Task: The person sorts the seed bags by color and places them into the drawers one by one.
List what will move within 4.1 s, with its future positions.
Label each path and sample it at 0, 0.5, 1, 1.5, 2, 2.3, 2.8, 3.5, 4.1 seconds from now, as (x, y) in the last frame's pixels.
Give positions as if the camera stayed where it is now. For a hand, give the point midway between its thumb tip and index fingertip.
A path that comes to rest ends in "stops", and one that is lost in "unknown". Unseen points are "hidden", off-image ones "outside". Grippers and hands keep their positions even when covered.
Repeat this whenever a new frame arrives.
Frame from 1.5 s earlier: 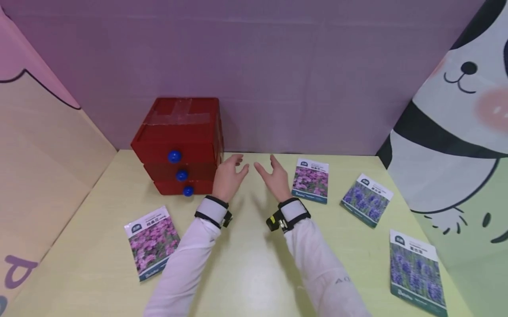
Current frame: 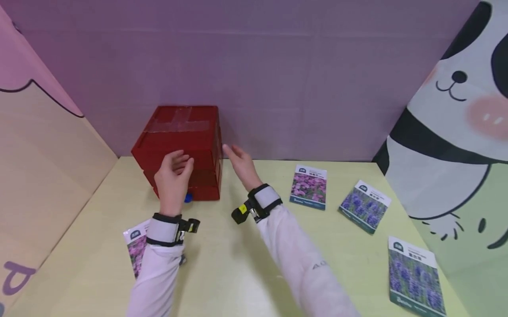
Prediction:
red top drawer with blue knob: (159, 158) (159, 158) (159, 158) (174, 158) (175, 157) (175, 156) (172, 161) (169, 171) (167, 177)
left hand: (189, 155) (175, 161) (171, 165) (174, 164) (175, 161) (175, 162) (173, 167) (169, 183) (165, 197)
right hand: (231, 145) (224, 144) (216, 145) (213, 145) (213, 146) (213, 146) (209, 147) stops

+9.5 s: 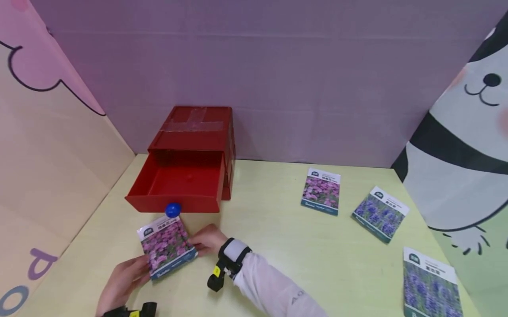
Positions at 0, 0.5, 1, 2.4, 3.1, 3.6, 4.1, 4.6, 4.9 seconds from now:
pink flower seed bag: (167, 246) (169, 244) (169, 243) (216, 234) (246, 227) (254, 216) (244, 196) (219, 185) (205, 183)
left hand: (149, 257) (150, 257) (151, 259) (197, 243) (227, 231) (233, 222) (220, 201) (193, 192) (179, 191)
right hand: (189, 242) (191, 245) (192, 245) (236, 250) (263, 245) (276, 237) (265, 217) (242, 203) (229, 199)

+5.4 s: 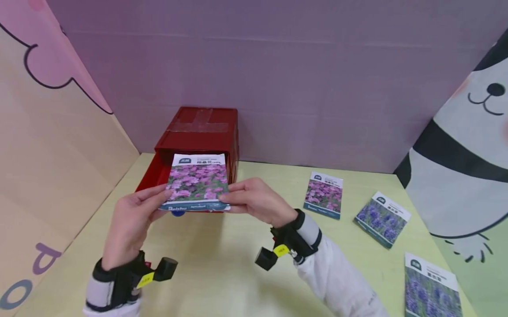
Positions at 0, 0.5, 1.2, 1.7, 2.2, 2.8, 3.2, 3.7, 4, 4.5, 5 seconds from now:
pink flower seed bag: (198, 182) (193, 182) (189, 181) (186, 173) (187, 169) (190, 174) stops
left hand: (170, 188) (164, 187) (161, 181) (156, 177) (159, 167) (165, 166) (161, 159) (193, 158) (220, 161) (262, 175) (280, 188)
right hand: (222, 199) (216, 192) (211, 181) (214, 177) (214, 164) (213, 164) (214, 162) (232, 163) (249, 162) (283, 167) (304, 175)

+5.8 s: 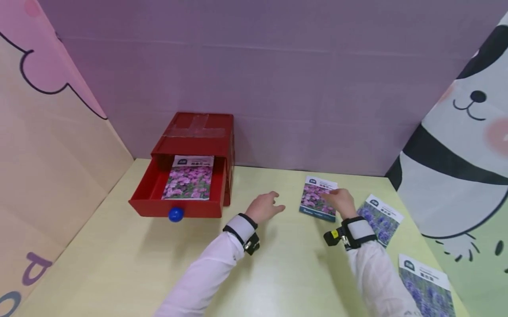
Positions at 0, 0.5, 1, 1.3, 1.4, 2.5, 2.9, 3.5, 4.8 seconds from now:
pink flower seed bag: (317, 198) (317, 198) (317, 198) (317, 198) (316, 200) (305, 202) (304, 191) (310, 176) (270, 157)
left hand: (283, 201) (290, 197) (297, 196) (300, 200) (302, 201) (298, 201) (300, 193) (300, 179) (250, 170)
right hand: (327, 195) (332, 205) (331, 209) (332, 209) (332, 209) (326, 208) (334, 196) (339, 180) (300, 163)

